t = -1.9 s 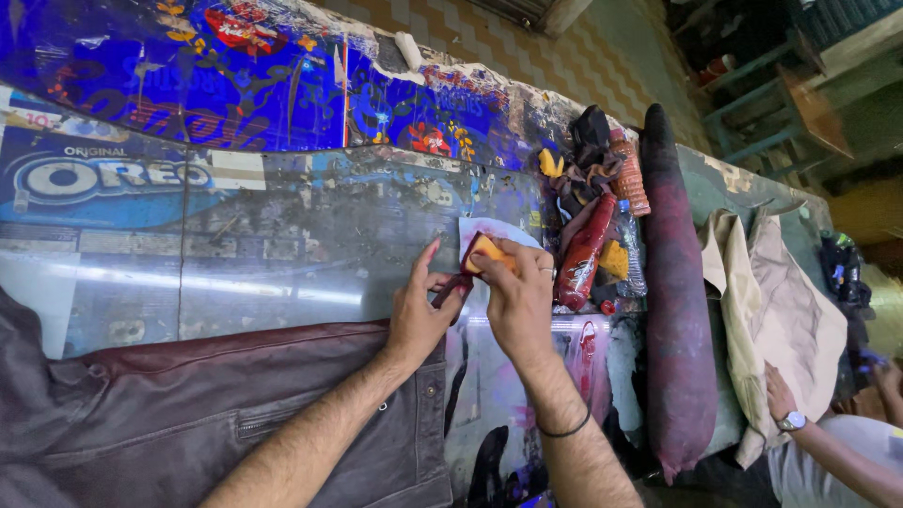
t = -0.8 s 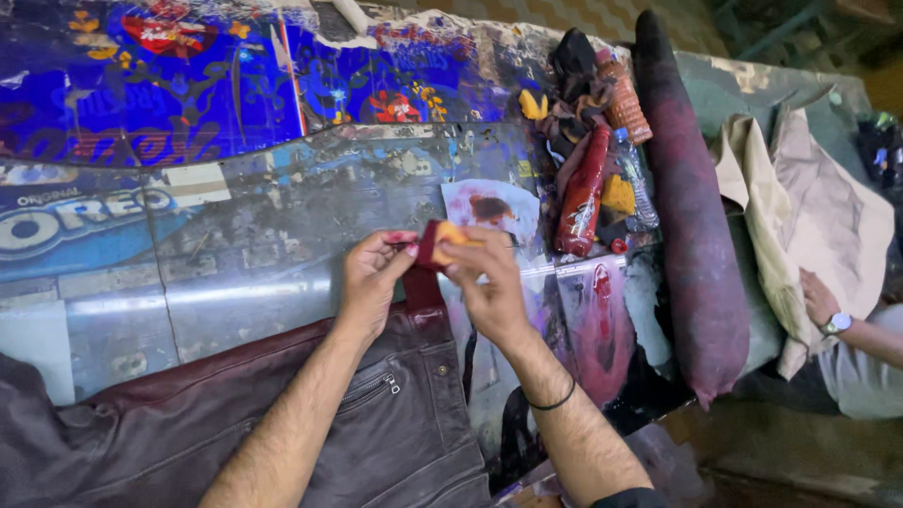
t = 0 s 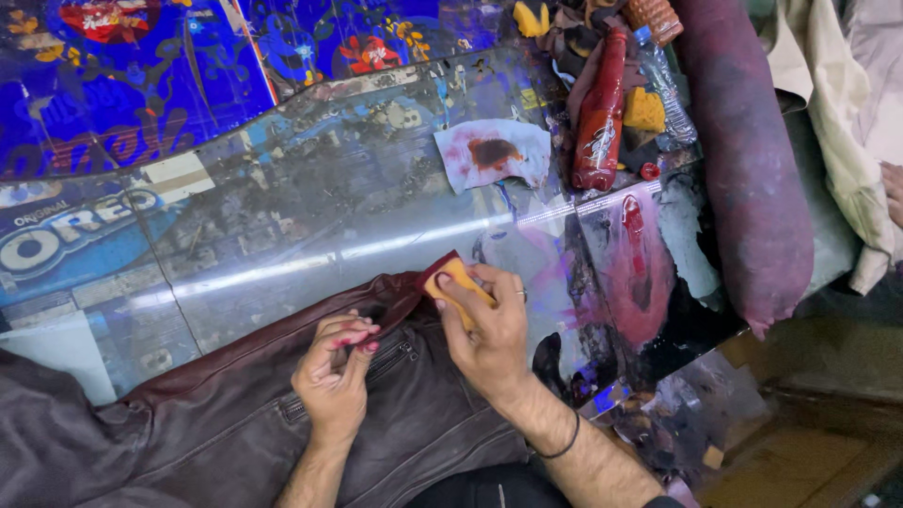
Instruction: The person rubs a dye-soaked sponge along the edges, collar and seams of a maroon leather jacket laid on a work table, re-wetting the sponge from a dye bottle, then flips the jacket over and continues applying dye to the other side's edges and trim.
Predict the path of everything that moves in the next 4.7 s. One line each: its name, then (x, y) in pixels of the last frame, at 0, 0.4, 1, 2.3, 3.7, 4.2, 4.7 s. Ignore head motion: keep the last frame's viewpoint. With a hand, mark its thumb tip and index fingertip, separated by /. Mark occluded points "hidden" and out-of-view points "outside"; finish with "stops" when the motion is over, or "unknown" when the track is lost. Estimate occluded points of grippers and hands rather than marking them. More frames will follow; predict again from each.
yellow dye-soaked sponge: (451, 284) (450, 310) (499, 271) (467, 208) (488, 171) (665, 244) (647, 237)
maroon leather jacket: (254, 423) (246, 416) (256, 412) (300, 416) (326, 403) (327, 390) (336, 392)
left hand: (375, 336)/(364, 335) (410, 321)/(404, 319) (472, 276)/(444, 241) (458, 184)/(466, 174) (500, 191)/(517, 141) (446, 208)/(458, 201) (406, 200)/(420, 195)
right hand: (440, 314)/(438, 289) (450, 323)/(451, 301) (511, 286)/(496, 273) (473, 234)/(461, 210) (492, 191)/(482, 170) (640, 249)/(657, 229) (642, 250)/(649, 239)

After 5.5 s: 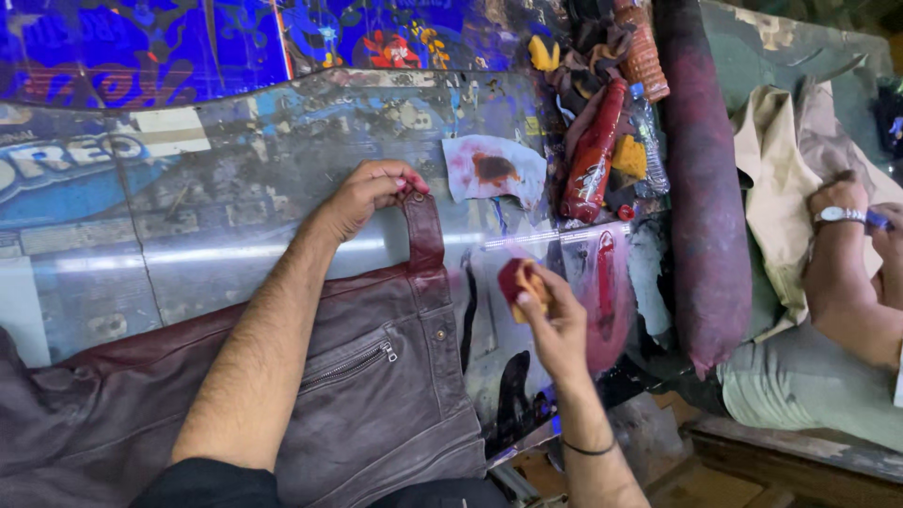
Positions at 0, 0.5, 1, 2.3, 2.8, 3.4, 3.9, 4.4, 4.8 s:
yellow dye-soaked sponge: (522, 286) (448, 206) (454, 198) (450, 191) (455, 187) (478, 189) (468, 213) (423, 221) (426, 222)
left hand: (403, 183)/(424, 187) (414, 196)/(438, 180) (415, 191)/(443, 178) (426, 205)/(435, 137) (426, 206)/(441, 147) (430, 212)/(451, 160) (434, 187)/(444, 191) (438, 176)/(442, 167) (434, 174)/(440, 161)
right hand: (528, 295)/(535, 271) (433, 212)/(439, 193) (443, 204)/(447, 187) (453, 210)/(445, 193) (447, 209)/(439, 189) (465, 209)/(462, 189) (458, 221)/(468, 198) (417, 232)/(417, 210) (421, 234)/(424, 214)

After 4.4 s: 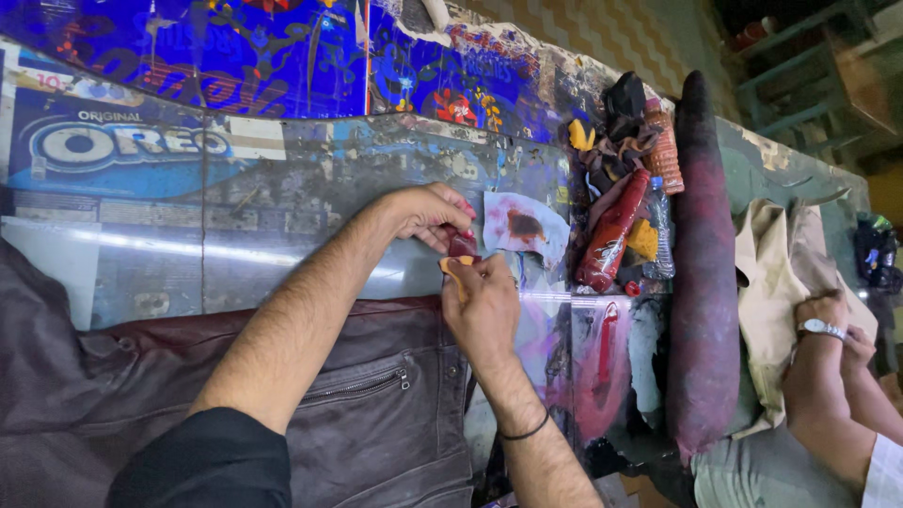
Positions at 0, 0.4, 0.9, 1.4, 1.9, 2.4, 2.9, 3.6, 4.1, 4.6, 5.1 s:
yellow dye-soaked sponge: (457, 265) (460, 267) (462, 278) (482, 264) (472, 296) (479, 314) (592, 411) (603, 385) (618, 359) (609, 386) (600, 386)
maroon leather jacket: (226, 402) (222, 403) (229, 397) (224, 401) (229, 405) (241, 408) (321, 429) stops
left hand: (473, 226)/(476, 219) (471, 224)/(476, 213) (452, 226)/(468, 198) (453, 225)/(462, 186) (452, 224)/(456, 181) (448, 226)/(456, 183) (357, 197)/(352, 178) (478, 231)/(489, 218) (467, 235)/(484, 226) (437, 280)/(437, 261) (420, 363)/(413, 336)
right hand: (449, 274)/(453, 255) (454, 277)/(460, 259) (463, 298)/(462, 278) (472, 286)/(464, 270) (470, 318)/(459, 299) (479, 336)/(477, 319) (587, 417)/(601, 404) (598, 389)/(607, 376) (605, 366)/(611, 355) (593, 398)/(597, 385) (588, 392)/(602, 377)

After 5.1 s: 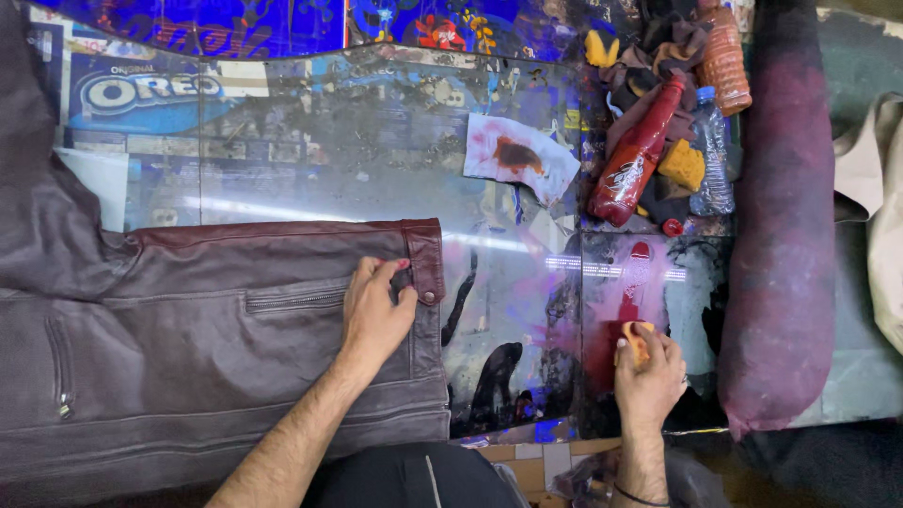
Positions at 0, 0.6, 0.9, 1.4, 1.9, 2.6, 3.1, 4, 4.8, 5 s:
yellow dye-soaked sponge: (635, 339) (654, 334) (621, 327) (423, 251) (415, 251) (413, 251) (412, 254) (452, 252) stops
left hand: (407, 290)/(402, 265) (410, 266)/(419, 212) (418, 283)/(415, 211) (404, 281)/(408, 199) (408, 270)/(406, 188) (403, 274)/(404, 189) (404, 274)/(403, 191) (420, 289)/(430, 246) (414, 303)/(426, 286) (408, 308)/(428, 283)
right hand: (620, 345)/(637, 328) (622, 339)/(637, 325) (606, 327)/(624, 314) (442, 258)/(427, 250) (438, 259)/(416, 252) (437, 255)/(417, 247) (437, 262)/(418, 251) (448, 272)/(449, 252) (445, 279)/(445, 256) (438, 279)/(436, 259)

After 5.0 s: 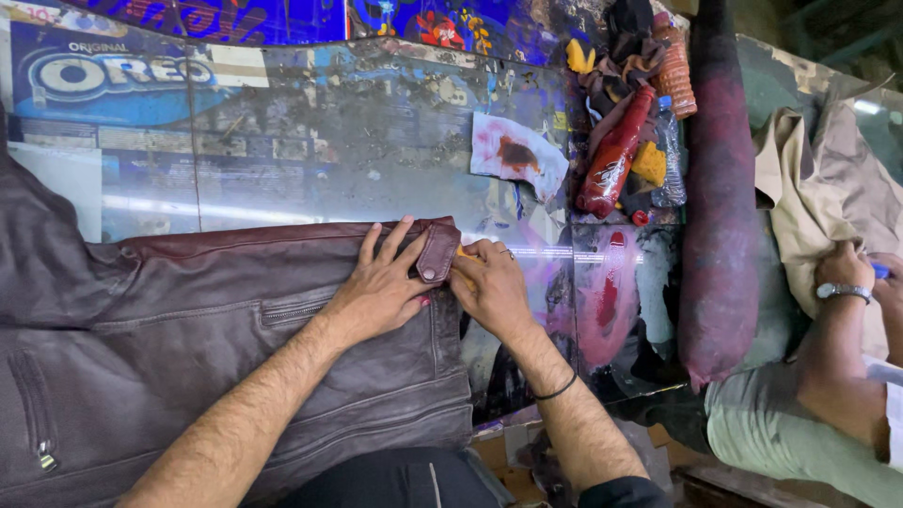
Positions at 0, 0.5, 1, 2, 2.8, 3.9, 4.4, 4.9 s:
yellow dye-soaked sponge: (464, 254) (461, 244) (454, 257) (452, 305) (450, 286) (444, 274) (448, 271) (486, 287)
left hand: (422, 305)/(440, 280) (411, 325)/(437, 283) (412, 324)/(435, 284) (431, 271)/(432, 246) (432, 267)/(439, 219) (407, 258)/(429, 209) stops
right hand: (453, 275)/(451, 255) (451, 269)/(449, 255) (453, 278)/(441, 263) (447, 319)/(460, 301) (451, 298)/(453, 287) (437, 277)/(444, 273) (444, 275)/(453, 273) (478, 282)/(489, 287)

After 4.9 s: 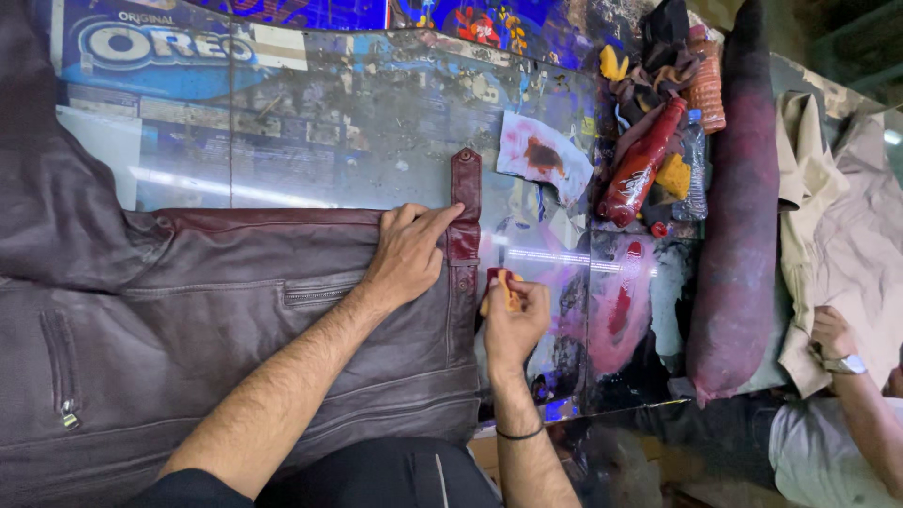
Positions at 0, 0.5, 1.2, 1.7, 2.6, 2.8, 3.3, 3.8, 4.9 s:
yellow dye-soaked sponge: (502, 286) (507, 278) (480, 259) (460, 251) (453, 241) (466, 229) (489, 254) (498, 253) (620, 299)
maroon leather jacket: (237, 325) (237, 325) (237, 325) (237, 325) (238, 327) (238, 326) (244, 327) (241, 324) (295, 324)
left hand: (431, 248)/(457, 205) (431, 249)/(458, 205) (430, 248)/(456, 203) (430, 246)/(456, 201) (473, 184)/(468, 157) (465, 180)/(462, 152) (465, 180)/(463, 157) (465, 196)/(467, 176) (429, 369)/(431, 331)
right hand: (495, 281)/(506, 286) (497, 273)/(508, 269) (471, 270)/(476, 260) (454, 265)/(456, 252) (459, 252)/(459, 238) (466, 248)/(466, 231) (476, 278)/(474, 262) (480, 277)/(481, 262) (619, 305)/(623, 296)

